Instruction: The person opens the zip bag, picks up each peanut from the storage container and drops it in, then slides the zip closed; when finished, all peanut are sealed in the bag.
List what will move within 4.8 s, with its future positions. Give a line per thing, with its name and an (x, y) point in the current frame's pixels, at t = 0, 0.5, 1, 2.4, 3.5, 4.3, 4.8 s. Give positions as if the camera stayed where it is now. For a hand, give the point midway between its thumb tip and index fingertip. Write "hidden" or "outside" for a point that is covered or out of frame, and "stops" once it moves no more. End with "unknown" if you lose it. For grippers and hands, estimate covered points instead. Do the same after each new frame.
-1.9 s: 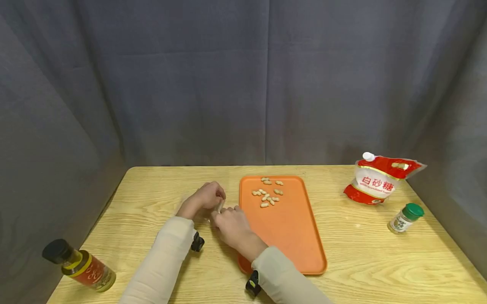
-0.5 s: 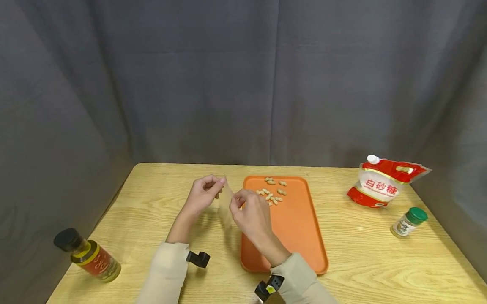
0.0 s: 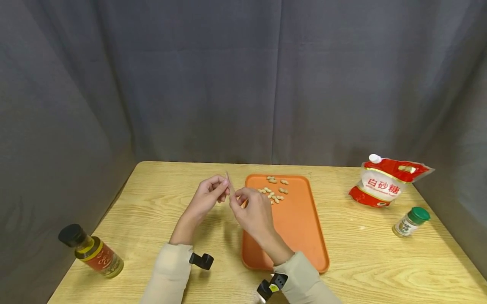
left hand: (231, 184) (235, 190) (232, 192) (224, 193) (237, 192) stops
right hand: (234, 194) (234, 191) (234, 194) (243, 195) (256, 182) (269, 199) (268, 195)

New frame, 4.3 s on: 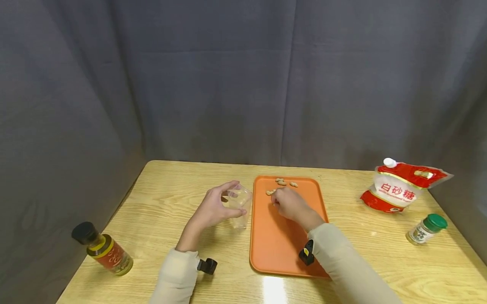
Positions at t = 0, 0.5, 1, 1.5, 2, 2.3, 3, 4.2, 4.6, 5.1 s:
peanut in shell: (276, 204) (277, 199) (263, 182) (245, 186) hidden hidden hidden hidden hidden hidden
peanut in shell: (290, 200) (290, 200) (290, 200) (290, 200) (290, 200) (290, 200) (290, 200) (289, 200) (288, 194) (269, 182)
right hand: (278, 201) (277, 198) (259, 182) (241, 188) (237, 191) (238, 191) (274, 181) (289, 198) (290, 193) (267, 183)

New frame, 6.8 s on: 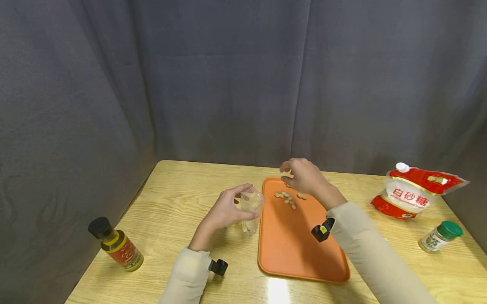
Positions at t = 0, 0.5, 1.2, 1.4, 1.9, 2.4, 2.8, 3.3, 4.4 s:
peanut in shell: (301, 197) (301, 197) (300, 196) (300, 195) (295, 187) (275, 181) (256, 188) hidden hidden
right hand: (279, 176) (296, 188) (296, 194) (297, 193) (294, 188) (276, 183) (255, 189) (251, 191) (292, 172)

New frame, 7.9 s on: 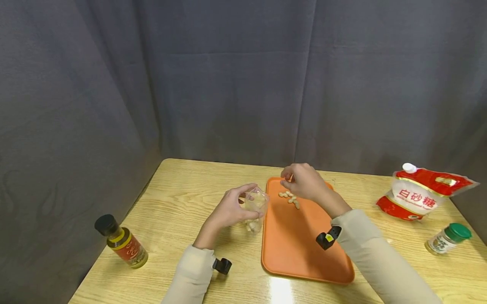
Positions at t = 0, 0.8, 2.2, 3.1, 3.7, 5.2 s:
peanut in shell: (297, 204) (296, 203) (257, 189) hidden hidden hidden
peanut in shell: (292, 199) (292, 199) hidden hidden (291, 200) (268, 183)
right hand: (280, 179) (291, 200) (256, 188) (264, 183) (286, 194) (266, 181)

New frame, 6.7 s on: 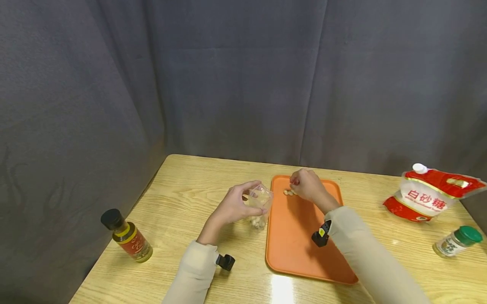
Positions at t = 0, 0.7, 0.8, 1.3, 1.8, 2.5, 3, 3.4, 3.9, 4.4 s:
peanut in shell: (293, 192) (293, 191) (294, 190) (286, 179) (263, 188) hidden hidden hidden hidden hidden
peanut in shell: (288, 193) (288, 193) (288, 193) (288, 193) (288, 193) (288, 193) (288, 193) (287, 191) (287, 191) (286, 181)
right hand: (289, 182) (291, 189) (291, 189) (281, 178) (263, 186) (262, 184) (280, 177) (284, 190) (285, 191) (282, 180)

